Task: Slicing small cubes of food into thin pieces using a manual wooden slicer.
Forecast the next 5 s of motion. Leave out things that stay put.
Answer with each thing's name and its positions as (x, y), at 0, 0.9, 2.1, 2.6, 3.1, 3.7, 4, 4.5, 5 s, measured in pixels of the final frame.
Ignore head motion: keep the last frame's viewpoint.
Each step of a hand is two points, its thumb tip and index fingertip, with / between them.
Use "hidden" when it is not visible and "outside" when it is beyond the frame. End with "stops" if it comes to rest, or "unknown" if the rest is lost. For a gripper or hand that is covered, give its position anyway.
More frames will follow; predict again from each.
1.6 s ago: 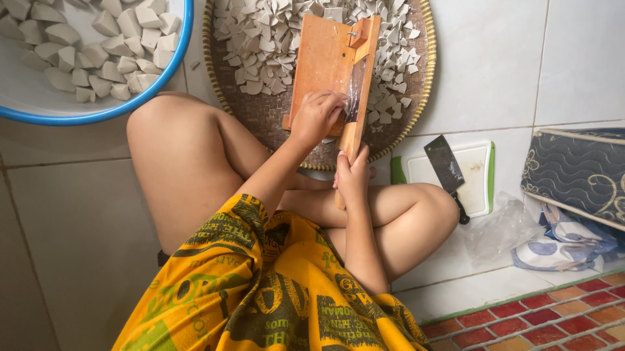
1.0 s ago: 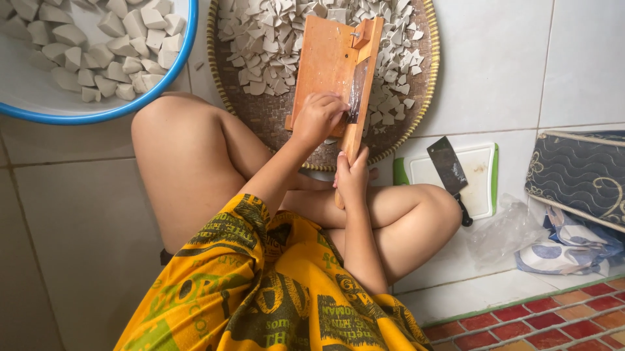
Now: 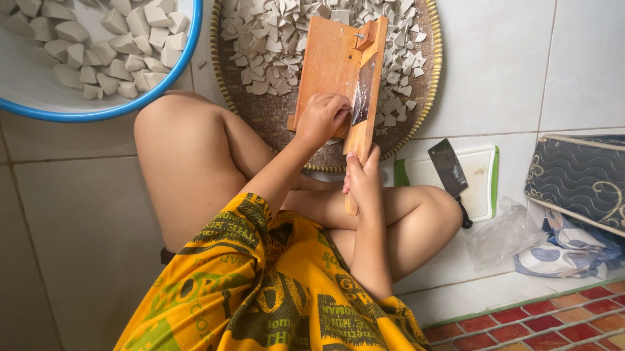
pale food chunk: (351, 107) (350, 106) (351, 107) (351, 107) (351, 107) (349, 108) (349, 107) (350, 108) (359, 97)
left hand: (347, 108)/(348, 107) (348, 109)/(347, 107) (348, 111)/(348, 109) (348, 111)/(348, 108) (347, 111)/(346, 109) (347, 112)/(346, 109) (347, 112)/(347, 109) (346, 113)/(349, 109) (356, 99)/(361, 95)

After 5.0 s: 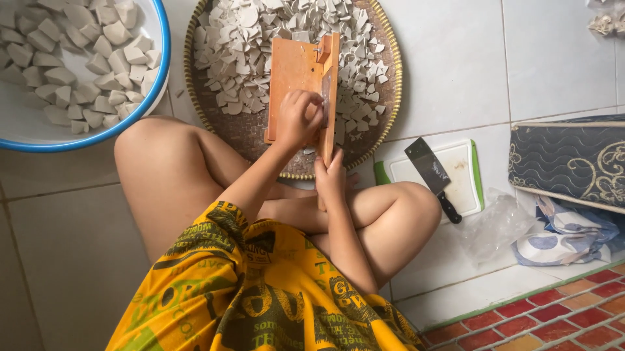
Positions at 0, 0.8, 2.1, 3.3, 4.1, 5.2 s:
black-handled cleaver: (434, 175) (434, 175) (434, 175) (434, 175) (434, 175) (383, 100)
pale food chunk: (321, 103) (259, 97) hidden hidden hidden hidden
left hand: (319, 106)/(322, 101) (268, 94)/(273, 88) (132, 75)/(127, 73) (302, 116)/(307, 103) (304, 121)/(304, 102) (301, 118)/(299, 102)
right hand: (317, 158)/(326, 153) (317, 157)/(326, 153) (318, 159)/(324, 154) (318, 154)/(329, 146) (465, 189)/(470, 181) (372, 144)/(377, 135)

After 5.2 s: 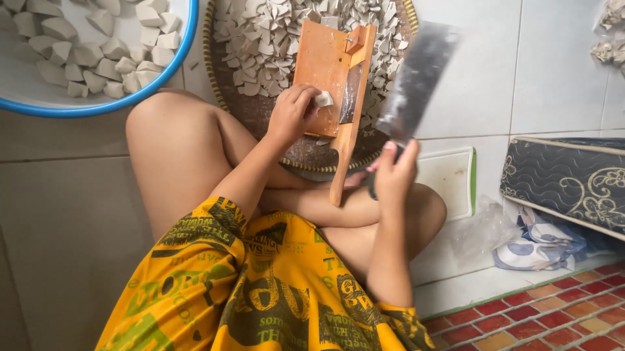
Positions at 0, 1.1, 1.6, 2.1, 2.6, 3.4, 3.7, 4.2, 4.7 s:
black-handled cleaver: (410, 102) (331, 88) (327, 84) (324, 81) (350, 86) (455, 196) (450, 195) (447, 186) (447, 186)
pale food chunk: (323, 99) (317, 101) (318, 102) (319, 102) (318, 100) (331, 103) (337, 103) stops
left hand: (317, 108)/(319, 92) (314, 112)/(314, 90) (313, 112)/(315, 93) (314, 114)/(314, 92) (313, 110)/(313, 88) (322, 106)/(331, 97) (333, 106)/(336, 99) (335, 110)/(339, 101) (334, 111)/(336, 103)
right hand: (394, 146)/(399, 137) (325, 124)/(335, 118) (321, 123)/(330, 120) (321, 120)/(328, 118) (340, 122)/(343, 123) (450, 216)/(441, 213) (445, 214)/(439, 212) (469, 197)/(475, 192) (349, 153)/(351, 149)

